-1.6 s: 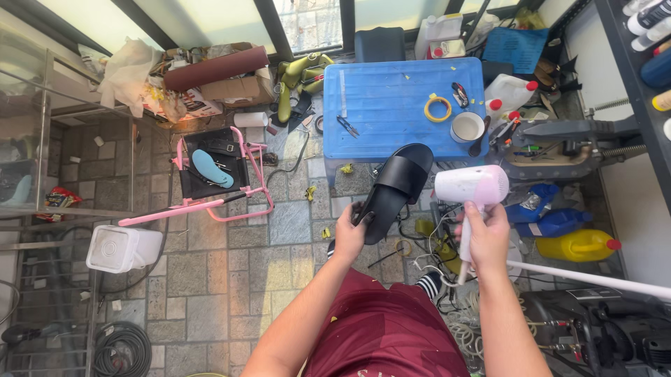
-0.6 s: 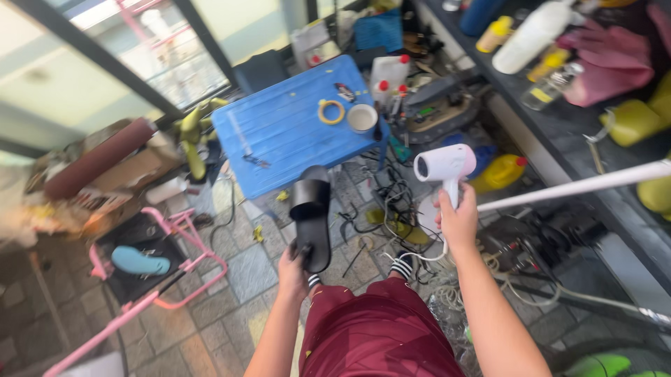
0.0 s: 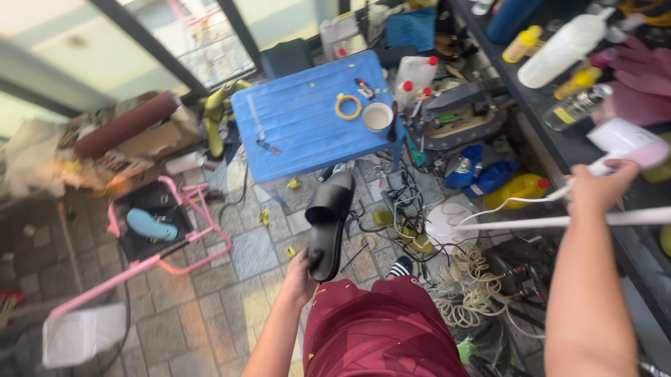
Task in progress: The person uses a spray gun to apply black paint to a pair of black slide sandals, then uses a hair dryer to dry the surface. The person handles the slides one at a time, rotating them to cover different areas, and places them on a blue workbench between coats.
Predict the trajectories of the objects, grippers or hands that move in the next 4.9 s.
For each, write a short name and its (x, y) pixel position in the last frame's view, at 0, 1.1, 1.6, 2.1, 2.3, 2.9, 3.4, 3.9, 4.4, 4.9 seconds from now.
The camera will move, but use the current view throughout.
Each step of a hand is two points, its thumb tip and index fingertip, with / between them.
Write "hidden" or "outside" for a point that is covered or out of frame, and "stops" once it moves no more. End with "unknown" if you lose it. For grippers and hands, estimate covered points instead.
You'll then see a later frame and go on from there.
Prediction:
black slide sandal: (329, 224) (361, 220) (354, 207) (318, 183) (303, 168) (299, 145) (290, 148) stops
white and pink hair dryer: (625, 147) (628, 108) (628, 108) (628, 108) (628, 108) hidden hidden hidden hidden hidden
metal spray gun with paint cup: hidden outside outside (573, 254) (502, 219) (358, 148) (237, 174) (239, 287) (220, 285) (216, 295)
round metal paint cup lid: hidden hidden hidden hidden hidden (473, 260) (333, 190) (290, 234) (256, 226) (254, 253)
left hand: (317, 253)/(320, 243) (347, 254)/(356, 226) (338, 237)/(344, 217) (322, 204)/(316, 194) (312, 184)/(302, 176) (303, 160)/(280, 156) (312, 192)/(309, 169) (301, 238)/(286, 225) (258, 220)/(245, 220) (262, 268)/(253, 228)
right hand: (580, 169)/(613, 159) (515, 284)/(532, 294) (647, 371)/outside (616, 340)/(631, 348) (569, 336)/(587, 347) (409, 253)/(408, 250) (336, 239)/(336, 236) (310, 272)/(312, 268) (294, 265)/(294, 259) (298, 271)/(298, 262)

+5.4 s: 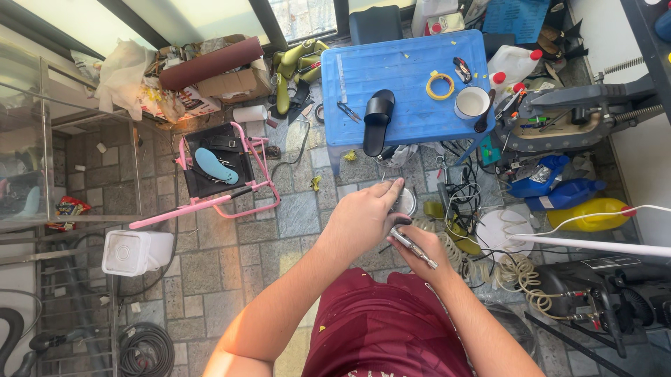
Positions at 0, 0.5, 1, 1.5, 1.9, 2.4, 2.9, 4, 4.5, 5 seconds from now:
black slide sandal: (377, 121) (377, 121) (377, 121) (377, 121) (371, 108) (389, 120) (375, 128) stops
metal spray gun with paint cup: (407, 239) (397, 237) (414, 217) (512, 204) (516, 195) (477, 180) (428, 164) (414, 151) (417, 145) (411, 142)
round metal paint cup lid: (404, 201) (394, 200) (473, 185) (528, 174) (533, 165) (488, 143) (442, 122) (420, 108) (424, 98) (416, 94)
left hand: (404, 219)/(399, 180) (413, 194)/(398, 193) (435, 152)/(413, 163) (364, 146)/(363, 156) (364, 130)/(354, 137) (377, 134)/(385, 106) (373, 155)/(370, 128) (366, 160)/(357, 147) stops
right hand: (390, 241)/(397, 235) (388, 245)/(393, 241) (404, 221)/(407, 216) (491, 207)/(491, 208) (496, 199)/(497, 203) (462, 191)/(464, 194) (413, 179)/(416, 186) (394, 157)/(399, 170) (397, 154)/(402, 167) (398, 154)/(402, 164)

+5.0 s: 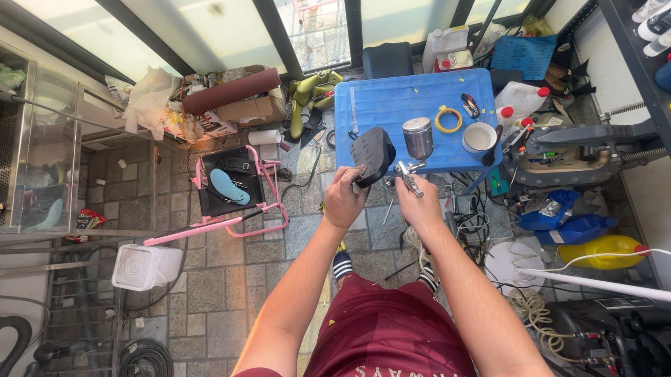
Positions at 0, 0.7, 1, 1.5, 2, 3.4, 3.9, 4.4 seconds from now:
black slide sandal: (373, 155) (370, 156) (371, 158) (372, 158) (370, 157) (408, 189) (396, 199) (398, 198)
metal spray gun with paint cup: (411, 168) (408, 176) (408, 177) (410, 177) (413, 174) (476, 183) (428, 188) (433, 186)
round metal paint cup lid: (416, 125) (413, 135) (411, 139) (414, 137) (419, 133) (520, 163) (422, 147) (431, 146)
left hand: (367, 181)/(359, 168) (361, 179)/(347, 169) (361, 180)/(345, 170) (361, 182)/(346, 172) (360, 181)/(347, 173) (388, 213)/(389, 208) (385, 207)/(387, 211) (383, 206)/(386, 211)
right hand: (398, 178)/(402, 188) (391, 180)/(392, 195) (389, 184)/(395, 195) (391, 185)/(395, 195) (395, 183)/(398, 198) (442, 184)/(448, 185) (417, 199)/(425, 213) (421, 199)/(427, 211)

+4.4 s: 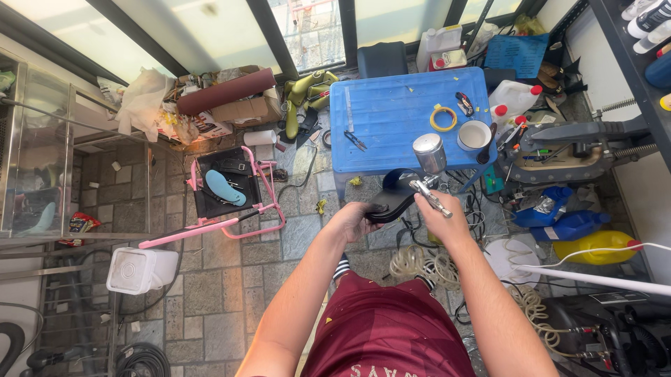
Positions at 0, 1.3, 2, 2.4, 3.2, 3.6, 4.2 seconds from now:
black slide sandal: (394, 196) (394, 199) (394, 195) (393, 198) (397, 195) (398, 193) (383, 167)
round metal paint cup lid: (427, 143) (424, 145) (424, 144) (419, 145) (431, 143) (441, 143) (436, 147)
left hand: (380, 204)/(383, 209) (381, 211)/(382, 209) (382, 208)/(383, 207) (382, 210)/(382, 207) (383, 205)/(386, 208) (386, 203)/(388, 206) (377, 190)/(373, 175)

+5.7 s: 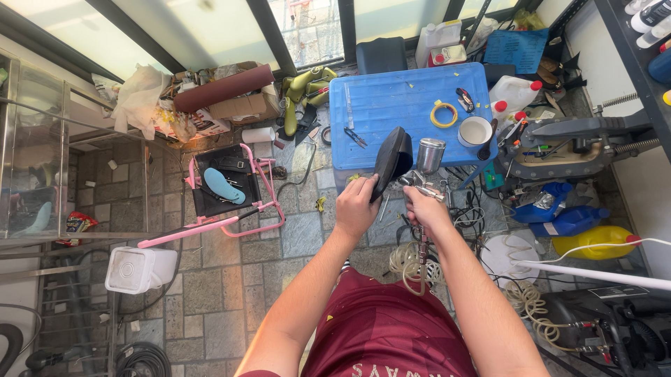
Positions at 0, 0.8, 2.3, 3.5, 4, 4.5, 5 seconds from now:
black slide sandal: (392, 161) (393, 161) (393, 161) (399, 194) (395, 184) (374, 175) (369, 177)
metal spray gun with paint cup: (424, 180) (424, 177) (424, 182) (495, 196) (490, 196) (470, 197) (438, 197)
round metal paint cup lid: (432, 142) (437, 141) (437, 146) (550, 177) (543, 175) (508, 165) (441, 152)
left hand: (377, 196)/(376, 176) (378, 196)/(376, 177) (377, 197)/(376, 177) (345, 188)/(344, 193) (344, 180)/(346, 182) (346, 163)/(343, 166) (346, 157)/(347, 154)
right hand: (405, 188)/(407, 199) (406, 184)/(407, 196) (406, 186)/(405, 198) (447, 213)/(467, 200) (436, 205)/(460, 199) (435, 208)/(441, 210) (424, 214)/(427, 226)

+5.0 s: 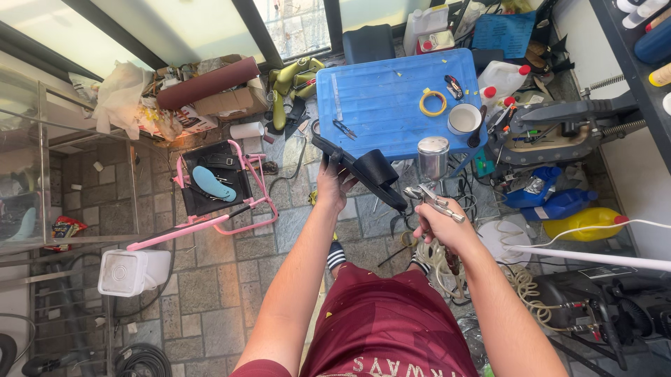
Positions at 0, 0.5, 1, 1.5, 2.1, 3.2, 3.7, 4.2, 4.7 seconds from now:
metal spray gun with paint cup: (432, 190) (429, 187) (424, 189) (453, 186) (416, 179) (410, 174) (408, 177) (406, 180) (409, 185)
round metal paint cup lid: (433, 145) (430, 143) (424, 147) (466, 145) (421, 133) (414, 131) (413, 134) (409, 137) (411, 144)
left hand: (338, 152)/(339, 149) (340, 152)/(339, 146) (341, 151)/(336, 147) (352, 163)/(330, 142) (375, 194)/(372, 168) (378, 201)/(374, 170) (374, 198)/(378, 179) stops
right hand: (418, 207)/(422, 219) (418, 206)/(415, 214) (417, 207)/(418, 216) (434, 202)/(430, 204) (400, 191)/(402, 205) (398, 189)/(401, 201) (392, 187)/(394, 202) (390, 193)/(390, 201) (393, 195)/(396, 210)

